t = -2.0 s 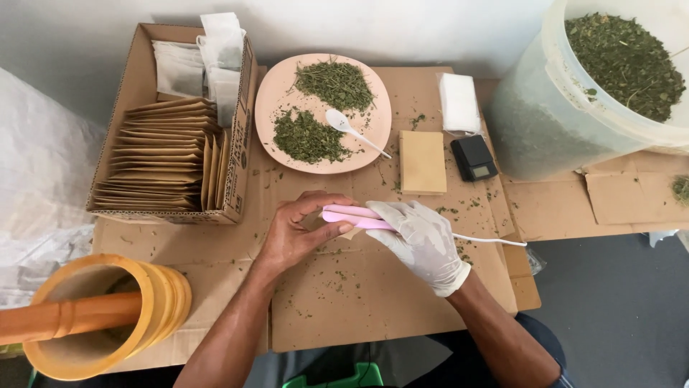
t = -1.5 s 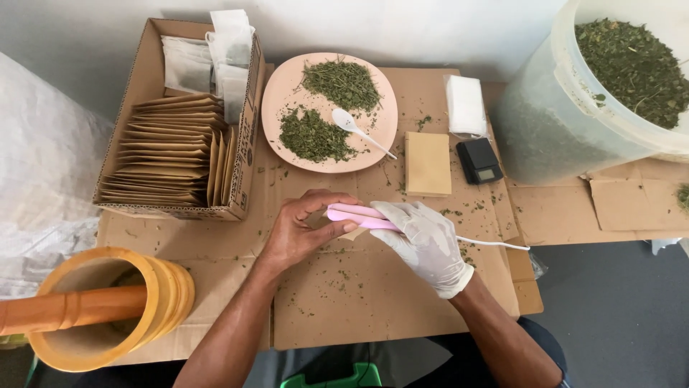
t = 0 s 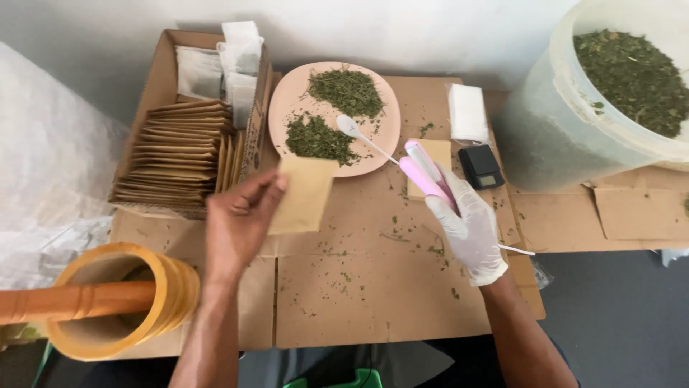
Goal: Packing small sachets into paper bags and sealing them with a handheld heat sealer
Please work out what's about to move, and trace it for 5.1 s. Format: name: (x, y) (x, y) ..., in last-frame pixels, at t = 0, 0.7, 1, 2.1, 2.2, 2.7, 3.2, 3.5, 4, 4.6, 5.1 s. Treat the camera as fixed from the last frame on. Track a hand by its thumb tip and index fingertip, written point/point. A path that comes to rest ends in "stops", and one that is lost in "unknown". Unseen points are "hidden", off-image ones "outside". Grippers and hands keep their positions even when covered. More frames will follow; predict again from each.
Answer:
pink handheld heat sealer: (433, 183) (421, 189) (420, 191) (419, 190) (419, 190) (419, 191) (417, 192) (417, 192) (414, 193) (402, 201) (393, 202)
small brown paper bag: (301, 195) (180, 130) (189, 139) (209, 158) (209, 158) (210, 158) (209, 163) (212, 166) (210, 167) (209, 158) (209, 158)
left hand: (276, 188)/(278, 175) (158, 105)/(160, 105) (168, 117)/(165, 102) (202, 137)/(199, 117) (206, 141)/(201, 119) (203, 146)/(199, 116) (193, 133)/(197, 140) (197, 159)/(206, 163) (197, 158)/(205, 156) (194, 71)/(174, 62) (229, 90)/(201, 90)
right hand: (425, 198)/(437, 166) (419, 209)/(427, 175) (420, 210)/(427, 175) (410, 206)/(423, 175) (411, 206)/(423, 175) (410, 207)/(422, 176) (410, 207)/(421, 177) (410, 207)/(421, 177) (408, 210)/(420, 178) (402, 219)/(407, 186) (391, 224)/(397, 189)

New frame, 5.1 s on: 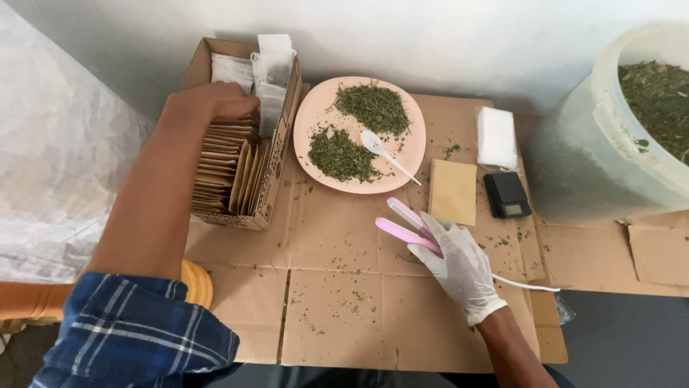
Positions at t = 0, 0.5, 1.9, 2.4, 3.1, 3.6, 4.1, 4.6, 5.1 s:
left hand: (261, 105)/(234, 102) (255, 117)/(230, 115) (254, 106)/(223, 104) (252, 119)/(224, 112) (228, 104)/(221, 115) (248, 118)/(226, 110) (233, 98)/(224, 104) (237, 111)/(210, 137) (236, 123)/(231, 117)
right hand: (411, 252)/(420, 216) (412, 251)/(422, 215) (236, 238)/(236, 202) (241, 221)/(246, 191) (241, 221)/(240, 179) (244, 218)/(237, 166) stops

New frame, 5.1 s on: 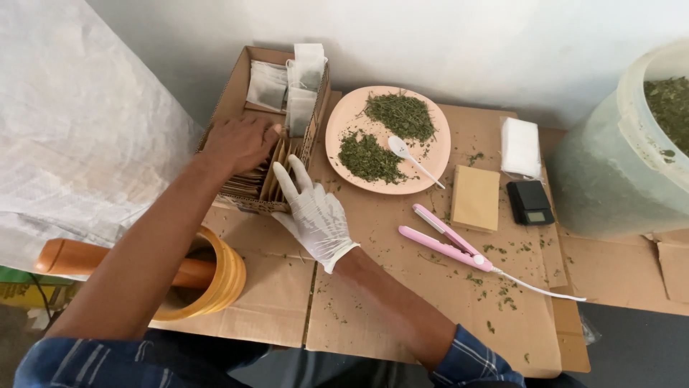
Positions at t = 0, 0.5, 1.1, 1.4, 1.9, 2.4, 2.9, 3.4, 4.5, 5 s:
left hand: (273, 127)/(268, 123) (267, 108)/(260, 122) (271, 111)/(258, 121) (269, 118)/(268, 125) (278, 129)/(268, 122) (265, 110)/(260, 129) (283, 110)/(277, 115) (284, 116)/(277, 116) (288, 106)/(276, 108) (296, 116)/(280, 115)
right hand: (281, 213)/(277, 161) (280, 212)/(278, 161) (280, 211)/(276, 162) (280, 211)/(274, 163) (281, 213)/(274, 164) (279, 212)/(274, 161) (280, 211)/(274, 162) (280, 213)/(275, 162) (416, 286)/(430, 234) (413, 281)/(428, 233)

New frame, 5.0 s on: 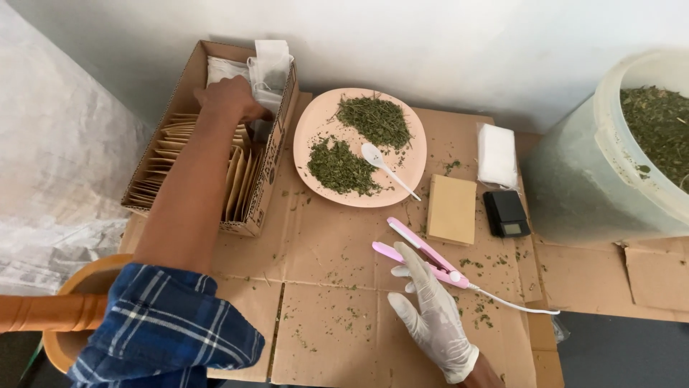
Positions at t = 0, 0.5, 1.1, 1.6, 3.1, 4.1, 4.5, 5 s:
pink handheld heat sealer: (423, 255) (423, 255) (423, 255) (423, 255) (423, 255) (426, 265) (448, 280) (417, 284)
white herb sachet: (267, 106) (264, 104) (254, 37) (410, 269) (409, 272) (372, 262) (374, 268) (384, 286)
left hand: (262, 116)/(243, 115) (262, 107)/(252, 101) (240, 41)/(237, 25) (395, 255)/(401, 237) (402, 290)/(406, 239) (363, 269)/(357, 210) (365, 277)/(365, 217) (377, 295)/(388, 243)
right hand: (385, 300)/(401, 248) (386, 301)/(401, 249) (403, 283)/(418, 236) (461, 263)/(449, 230) (430, 260)/(426, 255) (418, 274)/(429, 240) (431, 288)/(443, 251) (406, 293)/(409, 261)

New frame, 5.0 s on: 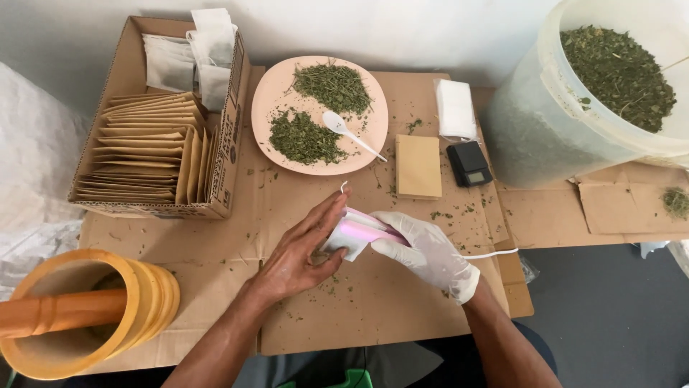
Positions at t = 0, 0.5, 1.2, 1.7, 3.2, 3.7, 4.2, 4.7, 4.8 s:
pink handheld heat sealer: (377, 230) (374, 228) (373, 227) (371, 230) (366, 232) (363, 231) (364, 227) stops
right hand: (371, 245)/(373, 217) (370, 242)/(370, 219) (369, 242)/(369, 218) (367, 244)/(369, 220) (367, 237)/(362, 231) (369, 237)/(362, 237) (367, 239)/(365, 218) stops

